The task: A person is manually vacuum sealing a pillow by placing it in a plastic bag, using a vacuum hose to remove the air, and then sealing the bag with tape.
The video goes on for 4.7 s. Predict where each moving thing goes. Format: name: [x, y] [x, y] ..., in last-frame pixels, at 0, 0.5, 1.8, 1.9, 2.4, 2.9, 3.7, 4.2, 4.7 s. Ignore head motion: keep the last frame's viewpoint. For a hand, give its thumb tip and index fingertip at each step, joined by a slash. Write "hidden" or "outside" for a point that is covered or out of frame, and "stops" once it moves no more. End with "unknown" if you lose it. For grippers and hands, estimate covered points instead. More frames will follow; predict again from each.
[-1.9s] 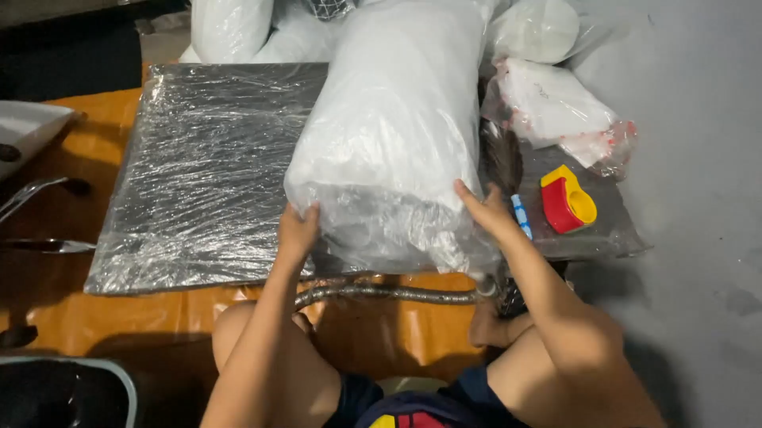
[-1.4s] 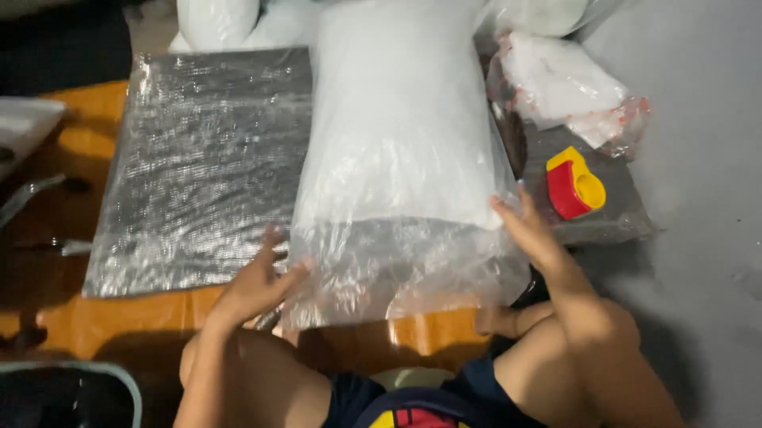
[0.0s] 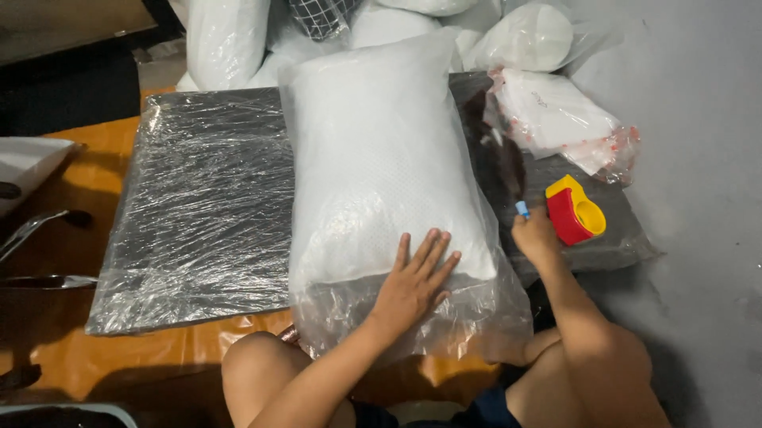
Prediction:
white pillow in clear plastic bag: [387, 181] [385, 181] [384, 183] [383, 186] [392, 184] [381, 185] [380, 200] [385, 198] [385, 187]
brown feather duster with blue handle: [506, 155] [397, 175] [478, 110] [501, 110] [371, 196] [431, 133] [427, 119] [495, 142] [504, 116]
left hand: [447, 294]/[460, 253] [434, 291]/[460, 267] [433, 293]/[459, 267] [434, 294]/[459, 268] [445, 311]/[449, 288] [339, 252]/[264, 233] [341, 259]/[289, 246] [342, 263]/[285, 243] [342, 271]/[290, 248]
right hand: [521, 218]/[530, 217] [488, 219]/[486, 198] [502, 161]/[509, 155] [517, 163]/[521, 158] [468, 247]/[462, 226] [501, 196]/[499, 183] [492, 178]/[499, 176] [510, 194]/[515, 188] [535, 184]/[541, 179]

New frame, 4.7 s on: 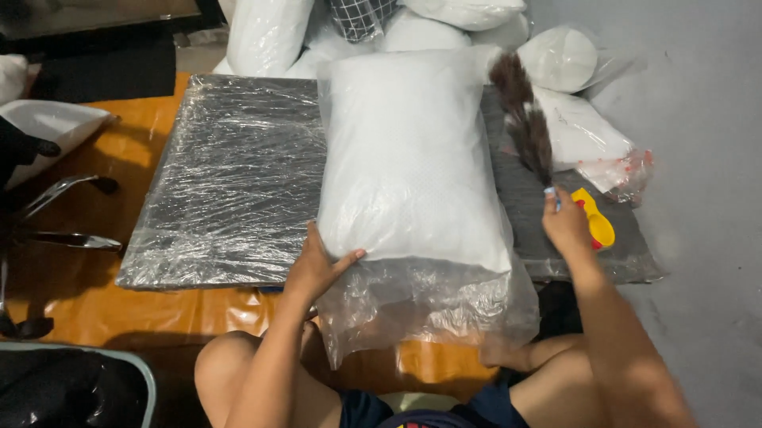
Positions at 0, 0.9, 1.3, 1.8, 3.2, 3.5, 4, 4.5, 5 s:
brown feather duster with blue handle: [527, 128] [514, 169] stops
left hand: [363, 249]/[314, 225] [353, 204]/[323, 212] [347, 246]/[314, 263] [423, 356]/[413, 286] [469, 312]/[459, 313] [456, 318]/[459, 341] [483, 333]/[464, 338] [476, 296]/[467, 275] [490, 283]/[475, 274]
right hand: [551, 196]/[556, 193] [501, 206]/[488, 215] [486, 263]/[493, 259] [476, 336]/[505, 274] [480, 281]/[495, 280] [478, 286]/[501, 275] [489, 270]/[495, 268] [492, 280]/[496, 278] [492, 289]/[501, 277]

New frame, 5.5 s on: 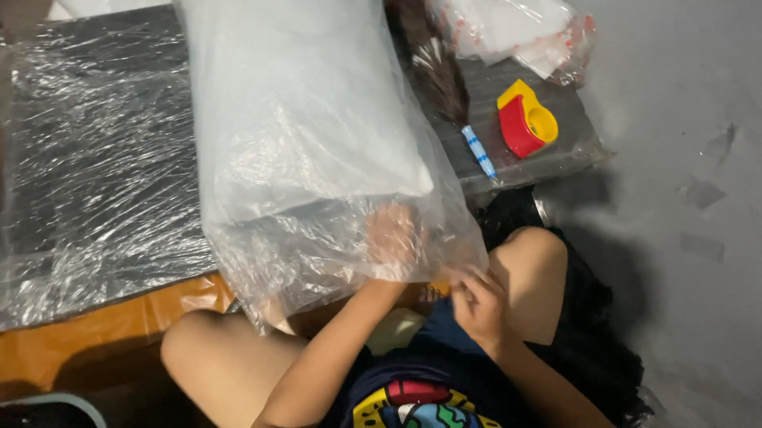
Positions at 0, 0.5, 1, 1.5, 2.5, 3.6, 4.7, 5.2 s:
gray vacuum hose: hidden [237, 316] [440, 268] [440, 270] [452, 248] [444, 239] [438, 238] [439, 234]
left hand: [425, 220]/[409, 205] [461, 246]/[425, 205] [488, 189]/[441, 175] [465, 216]/[452, 219] [402, 251]/[393, 248] [410, 236]/[402, 218] [414, 224]/[406, 216] [412, 224]/[411, 217]
right hand: [453, 278]/[445, 270] [454, 240]/[462, 206] [435, 257]/[450, 248] [437, 304]/[446, 289] [453, 266]/[457, 237] [439, 242]/[444, 210] [428, 238]/[440, 209] [428, 238]/[438, 218]

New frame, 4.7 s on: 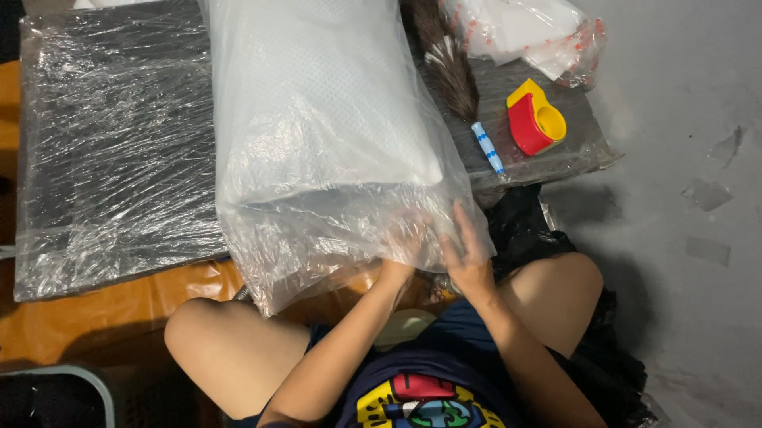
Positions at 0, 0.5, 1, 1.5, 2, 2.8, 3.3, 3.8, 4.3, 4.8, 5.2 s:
gray vacuum hose: [446, 235] [448, 232] [445, 227] [440, 224] [435, 222] [436, 239] [429, 240] stops
left hand: [423, 221]/[415, 214] [421, 221]/[420, 215] [422, 220]/[417, 213] [417, 221]/[411, 212] [419, 222]/[411, 212] [429, 257]/[431, 239] [425, 266]/[421, 252] [415, 239]/[413, 219] [419, 236]/[428, 232] [420, 233]/[441, 239] [422, 252]/[418, 230]
right hand: [437, 234]/[451, 206] [437, 235]/[448, 215] [433, 223]/[447, 206] [427, 213]/[447, 206] [430, 215]/[446, 199] [431, 216]/[448, 198] [416, 219]/[440, 190] [419, 227]/[432, 201] [427, 271]/[435, 236] [480, 196]/[465, 207] [397, 222]/[407, 219]

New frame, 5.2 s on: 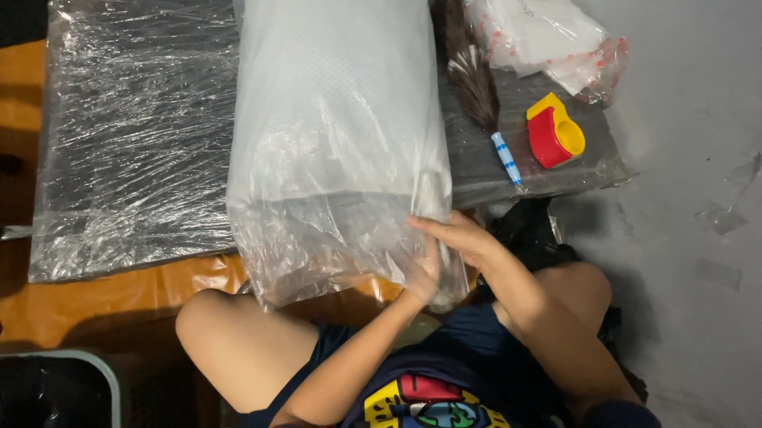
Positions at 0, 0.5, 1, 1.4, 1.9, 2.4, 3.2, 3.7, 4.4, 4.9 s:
white pillow in clear plastic bag: [339, 128] [343, 129] [338, 127] [337, 118] [332, 108] [338, 98] [339, 97] [337, 111] [345, 113] [334, 107]
gray vacuum hose: [437, 244] [439, 236] [431, 236] [429, 237] [426, 244] [419, 265] [410, 272] [403, 278] stops
left hand: [429, 251]/[426, 228] [447, 305]/[430, 293] [323, 224]/[258, 227] [325, 228]/[308, 223] [362, 197]/[317, 210] [375, 223]/[368, 209] [379, 242]/[370, 231] [382, 250]/[372, 248] [394, 295]/[367, 256] [381, 293]/[357, 260]
right hand: [409, 220]/[418, 217] [411, 221]/[431, 212] [404, 212]/[420, 209] [407, 231]/[414, 218] [397, 226]/[407, 216] [374, 226]/[396, 212] [376, 240]/[392, 213] [344, 247]/[367, 216] [346, 232]/[373, 210] [349, 249]/[368, 217]

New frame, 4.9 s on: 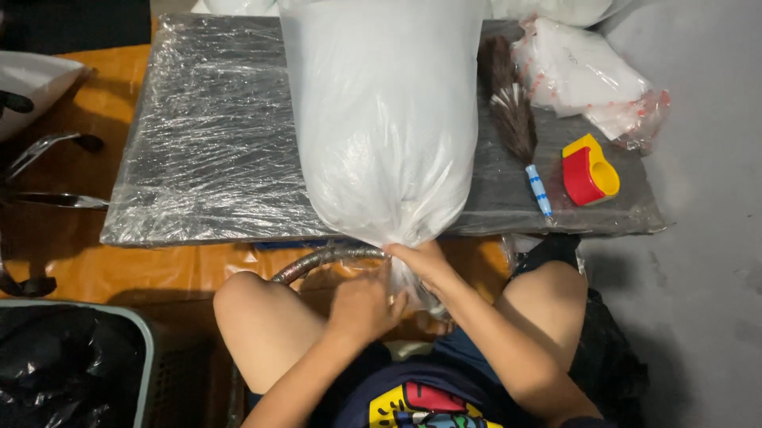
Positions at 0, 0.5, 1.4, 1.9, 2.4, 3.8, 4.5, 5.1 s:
white pillow in clear plastic bag: [387, 121] [389, 113] [406, 124] [334, 187] [349, 203] [397, 117] [390, 118] [394, 125]
gray vacuum hose: [423, 291] [423, 289] [397, 284] [330, 292] [335, 289] [353, 259] [381, 258] [420, 289]
left hand: [404, 296]/[385, 263] [437, 154]/[408, 103] [370, 175]/[349, 133] [212, 352]/[203, 358] outside outside [421, 89]/[383, 48] [425, 104]/[394, 67]
right hand: [380, 251]/[399, 227] [391, 247]/[405, 241] [396, 246]/[395, 246] [367, 268]/[362, 251] [372, 241]/[373, 248] [392, 242]/[401, 247] [404, 256]/[404, 265] [402, 262]/[404, 271]

